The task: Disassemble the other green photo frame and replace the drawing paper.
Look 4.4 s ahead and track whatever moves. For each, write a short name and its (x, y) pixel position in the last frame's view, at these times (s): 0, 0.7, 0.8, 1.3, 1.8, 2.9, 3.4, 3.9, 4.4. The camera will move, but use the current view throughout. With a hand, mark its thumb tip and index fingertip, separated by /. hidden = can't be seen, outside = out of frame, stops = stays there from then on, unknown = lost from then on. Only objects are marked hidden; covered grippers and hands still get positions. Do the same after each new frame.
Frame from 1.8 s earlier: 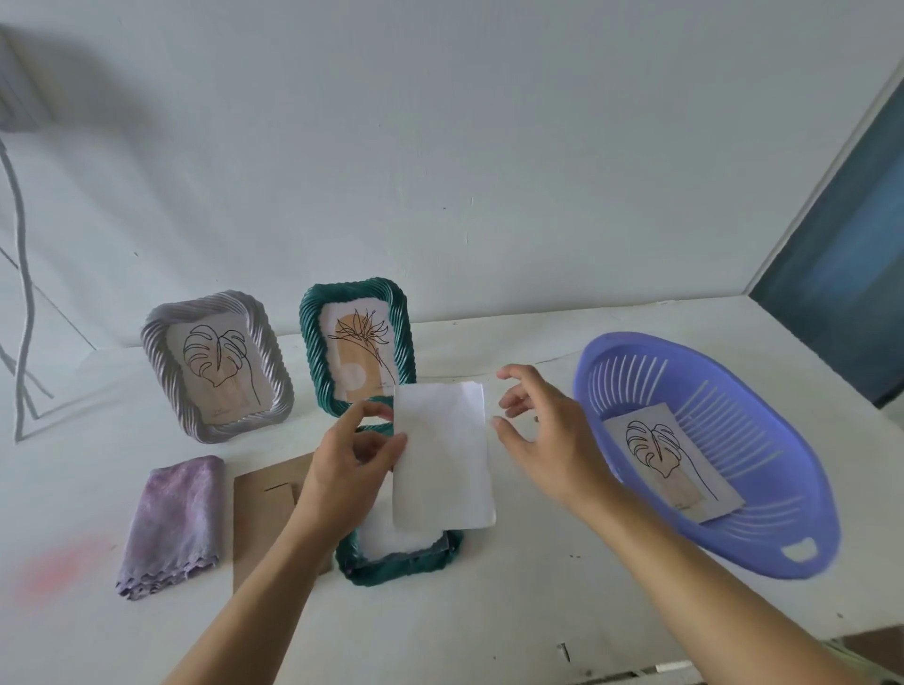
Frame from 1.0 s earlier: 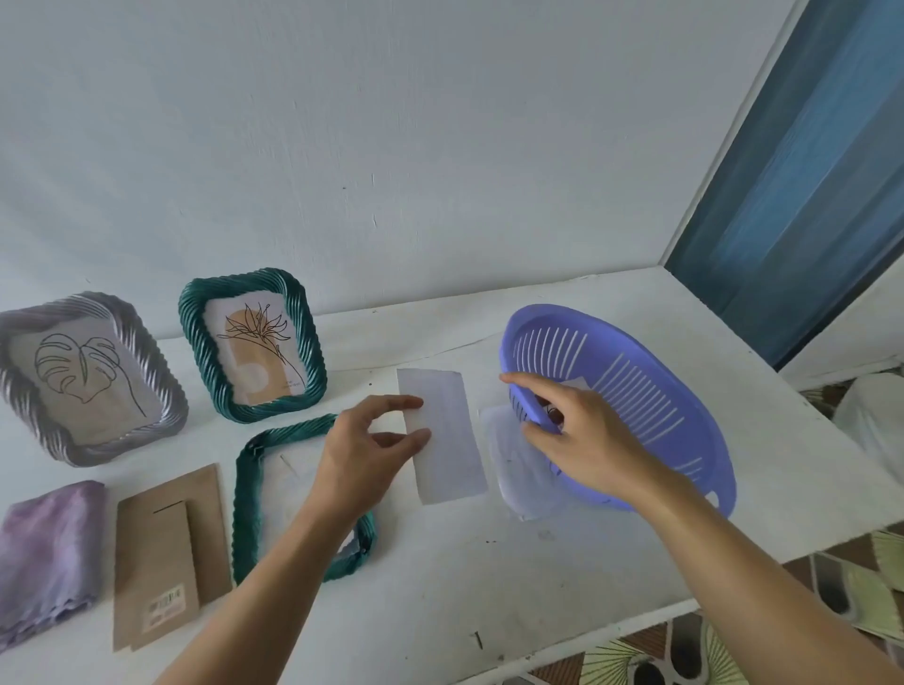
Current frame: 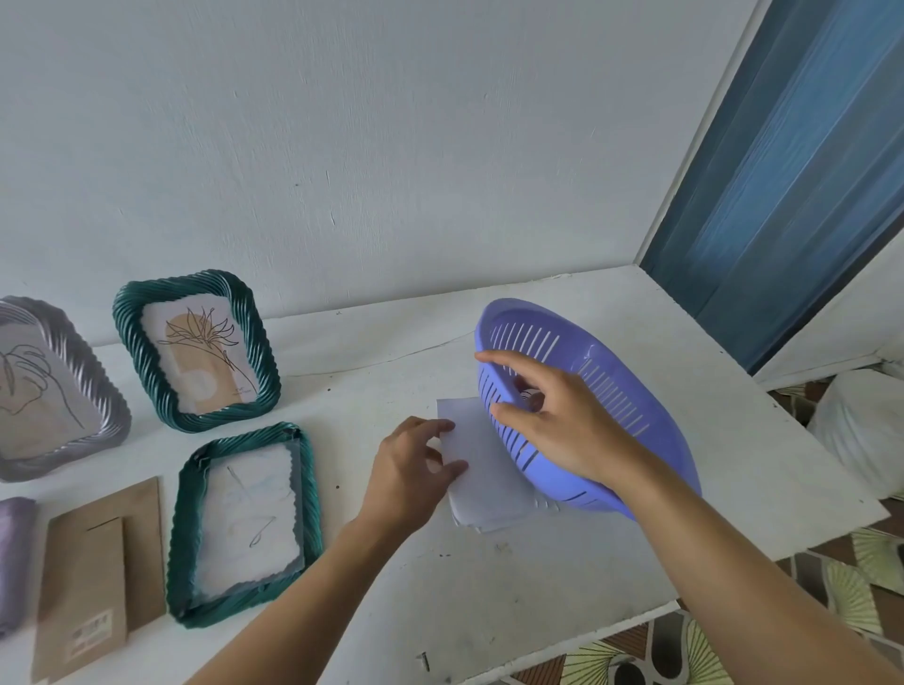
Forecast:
white paper sheet: (483, 460) (467, 487) stops
purple plastic basket: (588, 410) (565, 428) (562, 432) (560, 436) stops
monstera leaf drawing paper: (544, 437) (544, 437) (544, 437) (544, 437) (547, 451) (548, 444) (550, 445) (516, 396) (360, 406)
left hand: (465, 466)/(452, 427) (423, 430)/(437, 416) (419, 414)/(430, 403) (464, 400)/(457, 369) (463, 401)/(456, 367) (464, 399)/(452, 363) (469, 398)/(455, 362) (467, 379)/(468, 373) (337, 387)/(331, 369)
right hand: (495, 403)/(477, 356) (457, 449)/(443, 399) (453, 449)/(447, 398) (521, 420)/(511, 389) (530, 412)/(514, 380) (539, 397)/(541, 389) (548, 396)/(547, 401) (527, 345)/(525, 347) (410, 356)/(407, 327)

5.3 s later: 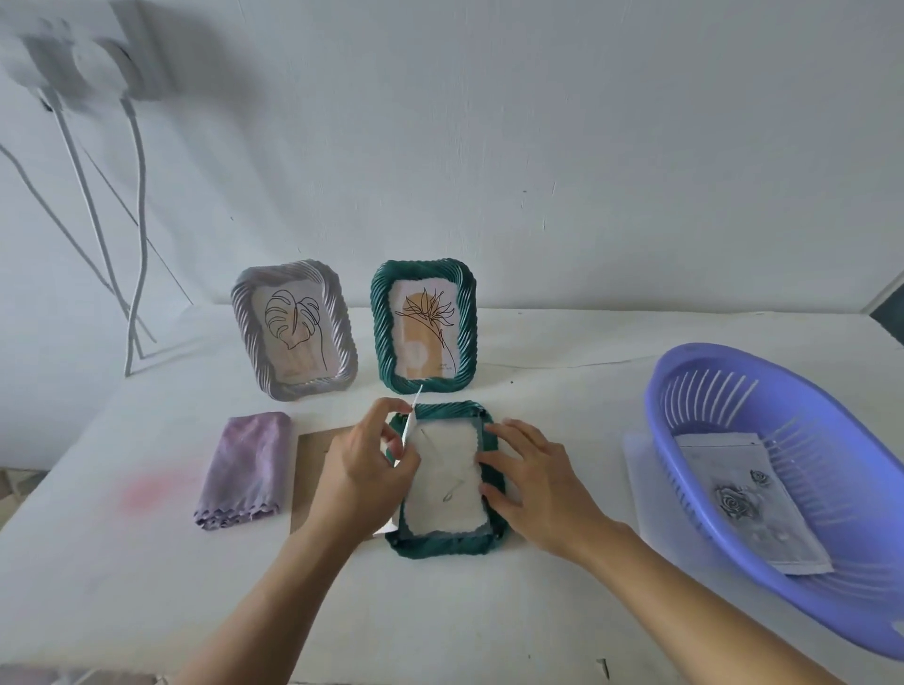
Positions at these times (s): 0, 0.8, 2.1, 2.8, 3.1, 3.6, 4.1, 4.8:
monstera leaf drawing paper: (404, 459) (411, 453) (435, 473) stops
left hand: (410, 444)/(413, 413) (421, 429)/(418, 389) (426, 489)/(433, 456) (428, 498)/(430, 459) (417, 497)/(429, 451) (421, 502)/(430, 452) (416, 507)/(430, 455) (413, 511)/(425, 454)
right hand: (480, 481)/(475, 452) (472, 492)/(466, 451) (470, 498)/(474, 438) (459, 495)/(466, 451) (458, 501)/(467, 448) (470, 497)/(468, 446) (474, 496)/(465, 446) (470, 517)/(462, 448)

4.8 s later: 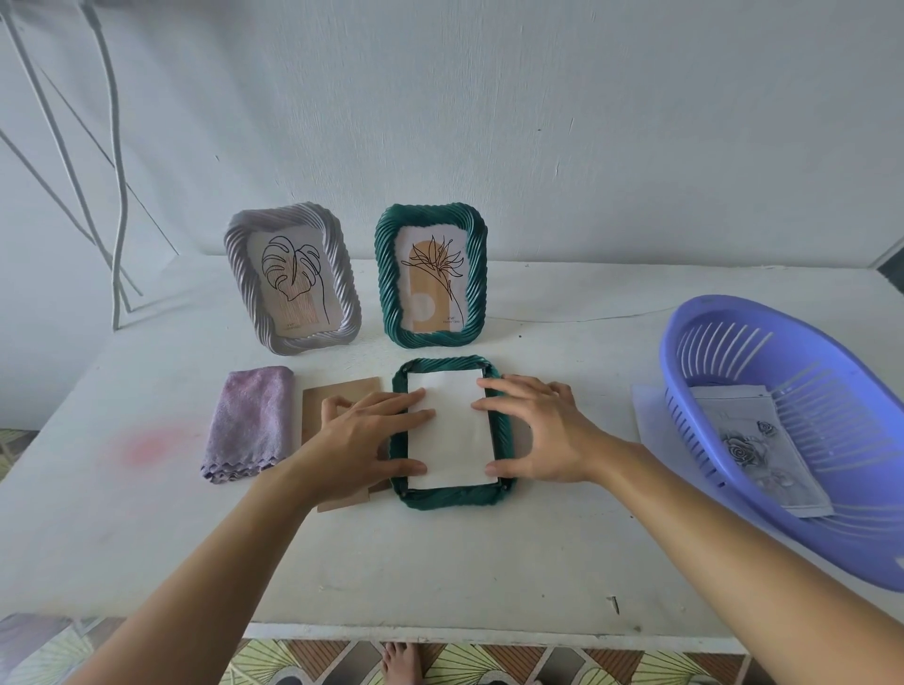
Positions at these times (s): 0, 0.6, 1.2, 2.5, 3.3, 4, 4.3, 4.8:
monstera leaf drawing paper: (451, 429) (449, 435) (447, 437) (451, 443) (468, 454) (468, 454) (468, 454) hidden
brown cardboard frame backing: (339, 429) (339, 429) (339, 429) (339, 429) (341, 439) (378, 431) (442, 439) (449, 430)
left hand: (426, 462)/(435, 407) (426, 465)/(436, 408) (426, 465)/(433, 407) (419, 462)/(426, 420) (356, 423)/(346, 388) (379, 407)/(406, 385) (450, 413)/(450, 418) (463, 407)/(453, 417)

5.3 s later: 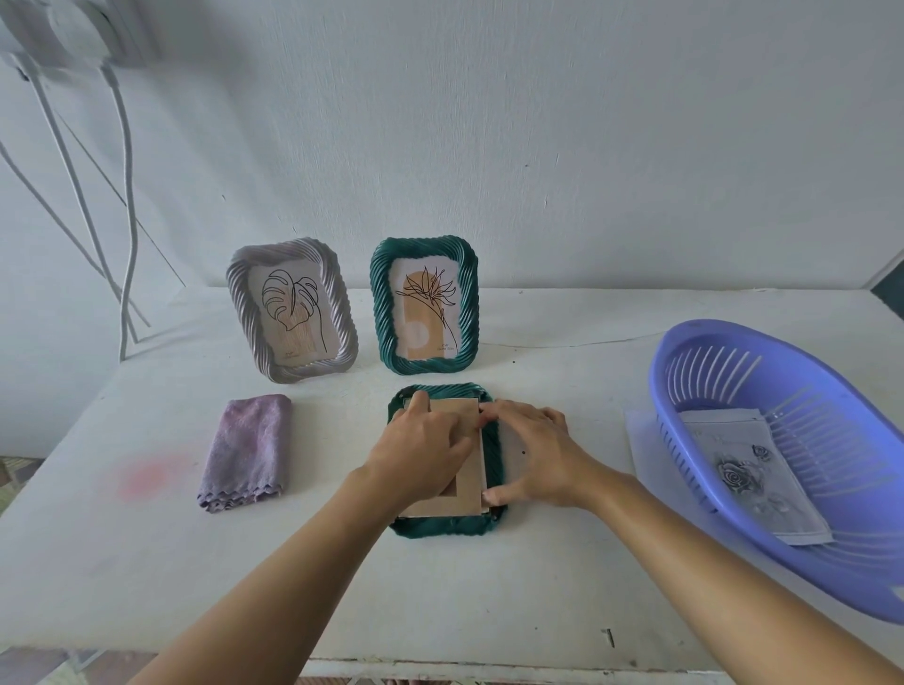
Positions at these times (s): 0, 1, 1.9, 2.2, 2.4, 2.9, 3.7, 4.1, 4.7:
left hand: (464, 429)/(449, 445) (404, 481)/(408, 440) (412, 511)/(408, 479) (414, 512)/(408, 477) (418, 513)/(410, 475) (414, 511)/(408, 471) (417, 512)/(410, 474) (421, 514)/(412, 478) (419, 512)/(414, 482)
right hand: (480, 497)/(478, 418) (473, 474)/(469, 427) (471, 479)/(469, 423) (473, 478)/(471, 422) (474, 484)/(471, 421) (497, 457)/(484, 417) (493, 467)/(488, 422) (489, 461)/(484, 424) (486, 471)/(488, 451)

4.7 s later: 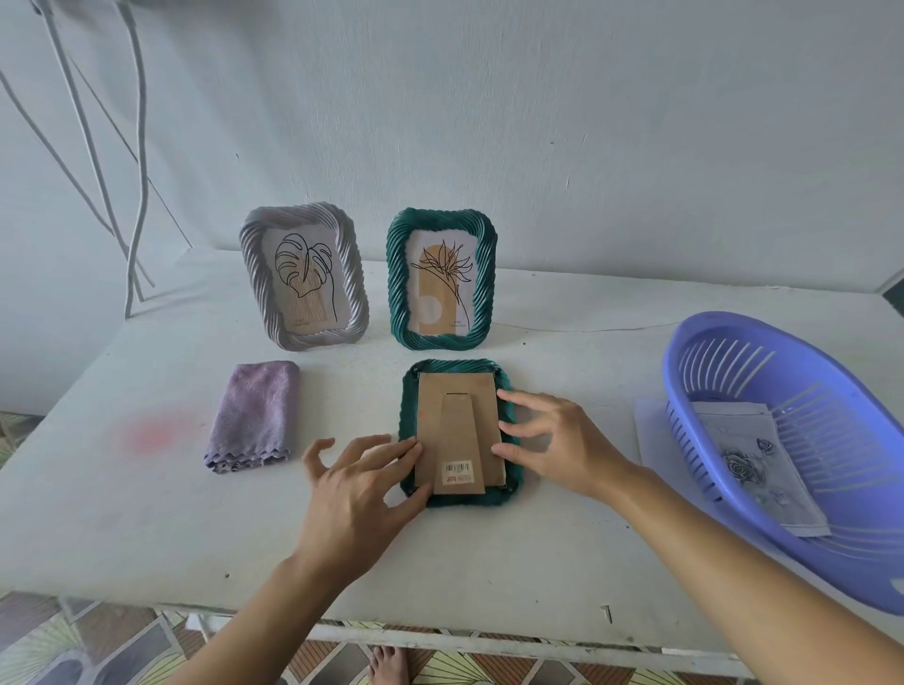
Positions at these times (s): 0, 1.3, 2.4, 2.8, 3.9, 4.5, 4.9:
left hand: (427, 484)/(421, 455) (437, 489)/(428, 455) (428, 463)/(430, 439) (436, 413)/(420, 401) (435, 385)/(424, 358) (433, 388)/(426, 367) (417, 427)/(410, 430)
right hand: (494, 449)/(496, 429) (505, 462)/(499, 443) (491, 457)/(487, 408) (485, 422)/(488, 406) (481, 421)/(484, 365) (482, 421)/(485, 370) (486, 423)/(498, 397)

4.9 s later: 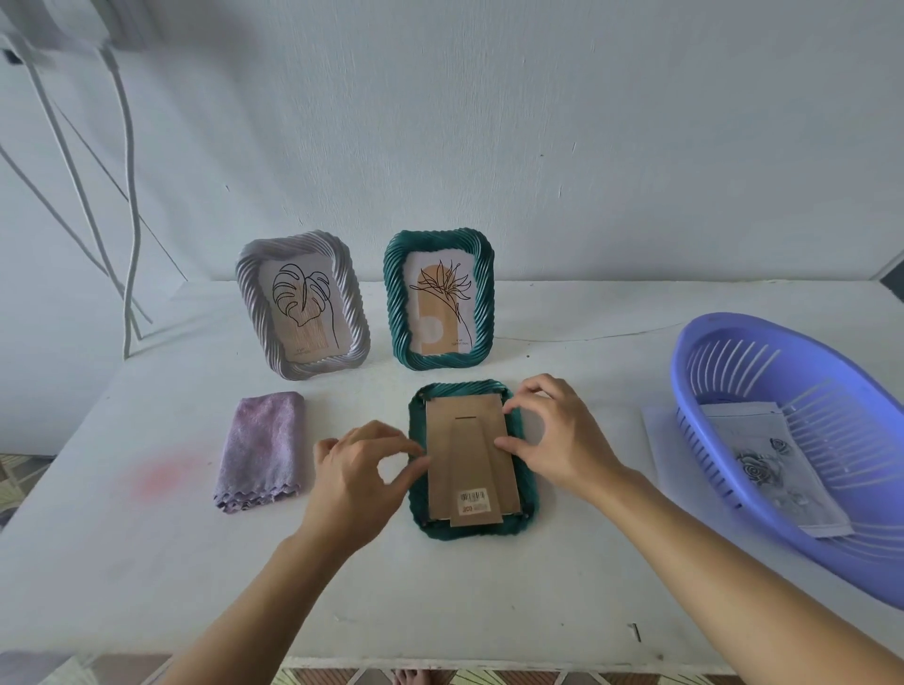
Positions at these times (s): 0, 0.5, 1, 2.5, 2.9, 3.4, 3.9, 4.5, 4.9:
left hand: (428, 453)/(420, 456) (438, 531)/(421, 512) (442, 542)/(426, 520) (439, 521)/(437, 511) (489, 516)/(499, 497) (490, 511)/(500, 495) (483, 506)/(495, 482) (437, 438)/(416, 412) (457, 450)/(423, 406)
right hand: (497, 442)/(506, 414) (519, 487)/(524, 469) (520, 533)/(530, 505) (516, 533)/(523, 505) (514, 526)/(525, 510) (518, 522)/(516, 504) (513, 511)/(514, 490) (484, 415)/(510, 397) (474, 421)/(511, 399)

